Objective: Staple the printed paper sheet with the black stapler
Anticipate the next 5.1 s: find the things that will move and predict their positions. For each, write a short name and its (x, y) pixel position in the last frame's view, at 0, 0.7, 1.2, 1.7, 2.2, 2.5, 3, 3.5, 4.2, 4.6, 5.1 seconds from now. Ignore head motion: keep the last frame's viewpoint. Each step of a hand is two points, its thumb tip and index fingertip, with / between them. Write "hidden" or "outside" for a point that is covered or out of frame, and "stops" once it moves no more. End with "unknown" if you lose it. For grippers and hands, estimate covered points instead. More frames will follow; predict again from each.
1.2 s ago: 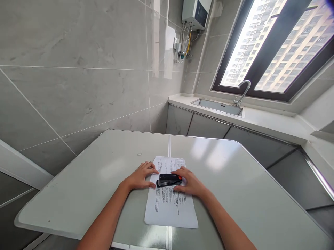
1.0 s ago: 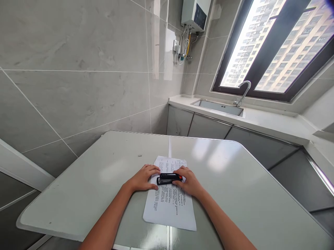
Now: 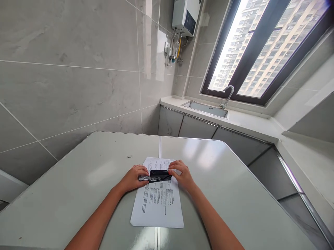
black stapler with orange button: (160, 176) (156, 173) (157, 169) (159, 176) (157, 174) (161, 177) stops
left hand: (149, 182)/(150, 178) (139, 159)/(148, 163) (140, 167)/(144, 163) (138, 159)/(143, 160) (144, 173)/(146, 180) (144, 175)/(143, 183) (131, 160)/(132, 154) (131, 161)/(137, 160) (148, 172)/(151, 172) (149, 173)/(152, 173) (150, 174)/(153, 174)
right hand: (169, 170)/(167, 170) (160, 177)/(151, 177) (163, 174)/(155, 172) (161, 180)/(159, 173) (149, 175)/(145, 172) (147, 177)/(143, 179) (183, 153)/(182, 155) (180, 157)/(180, 159) (160, 178)/(159, 172) stops

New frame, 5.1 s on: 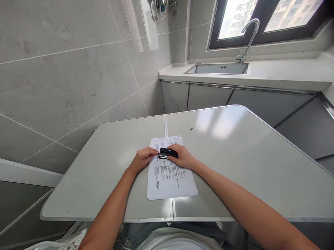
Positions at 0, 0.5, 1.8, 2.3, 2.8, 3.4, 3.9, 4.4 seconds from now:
black stapler with orange button: (168, 153) (168, 153) (196, 146) (190, 145) stops
left hand: (156, 155)/(159, 155) (154, 156)/(158, 155) (164, 160)/(166, 151) (164, 163)/(166, 153) stops
right hand: (168, 157)/(166, 152) (168, 157)/(166, 152) (192, 150)/(189, 145) (187, 147)/(180, 141) (187, 146)/(180, 142) (186, 146)/(179, 143) stops

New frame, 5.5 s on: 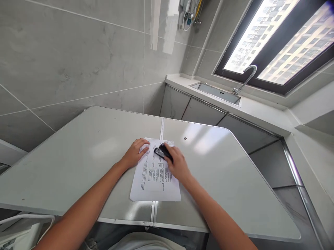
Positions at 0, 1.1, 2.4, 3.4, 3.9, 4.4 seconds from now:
black stapler with orange button: (164, 153) (132, 167) stops
printed paper sheet: (156, 170) (156, 170) (187, 179) (147, 184) (128, 179) (128, 179)
left hand: (149, 147)/(151, 146) (126, 131)/(130, 137) (126, 133)/(129, 137) (124, 132)/(120, 144) (116, 132)/(110, 143) (118, 133)/(111, 144)
right hand: (168, 156)/(165, 143) (204, 147)/(206, 155) (184, 157)/(178, 151) (146, 161)/(141, 154) (137, 155)/(132, 148) (185, 141)/(180, 141)

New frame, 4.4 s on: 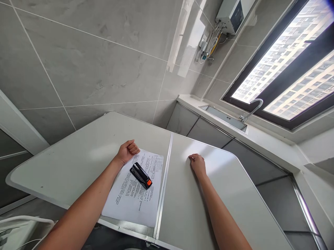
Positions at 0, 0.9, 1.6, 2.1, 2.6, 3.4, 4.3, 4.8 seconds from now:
black stapler with orange button: (141, 176) (141, 176) (141, 176) (141, 176) (141, 176) (141, 176) (164, 173) (165, 174)
printed paper sheet: (137, 187) (137, 187) (137, 187) (137, 187) (138, 186) (139, 185) (164, 182) (163, 184)
left hand: (135, 139)/(126, 149) (134, 138)/(126, 148) (134, 137)/(127, 147) (138, 139)/(138, 139) (149, 152)/(149, 152) (148, 151)/(149, 151) (159, 177)/(160, 168) (157, 177)/(159, 170)
right hand: (192, 159)/(188, 158) (163, 143)/(160, 141) (212, 171)/(211, 171) (211, 171)/(211, 171) (211, 171)/(211, 171) (160, 175)/(164, 176) (184, 171)/(180, 171) (169, 177)/(168, 171)

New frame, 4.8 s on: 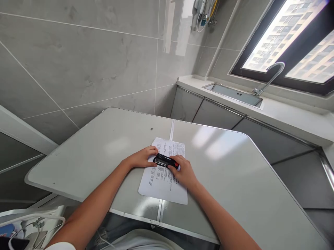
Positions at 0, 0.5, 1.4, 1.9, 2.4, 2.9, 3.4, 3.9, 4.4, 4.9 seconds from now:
black stapler with orange button: (166, 162) (166, 162) (166, 157) (166, 166) (168, 169) (168, 169) (168, 169) (168, 169) (168, 169) (167, 166)
small strip of staples: hidden hidden hidden hidden hidden (184, 139) (197, 142) stops
left hand: (157, 166)/(159, 159) (157, 167)/(154, 162) (148, 139)/(156, 141) (147, 145)/(145, 143) (155, 147)/(153, 143) (150, 139)/(150, 141) (153, 136)/(155, 133) (146, 142)/(146, 145) (148, 142)/(151, 143) (152, 142)/(151, 140)
right hand: (169, 165)/(168, 159) (179, 163)/(188, 172) (170, 161)/(160, 158) (166, 169)/(163, 162) (156, 153)/(148, 148) (185, 137)/(185, 139) (199, 139)/(199, 142) (200, 137)/(200, 143) (180, 154)/(177, 156) (168, 169)/(165, 161)

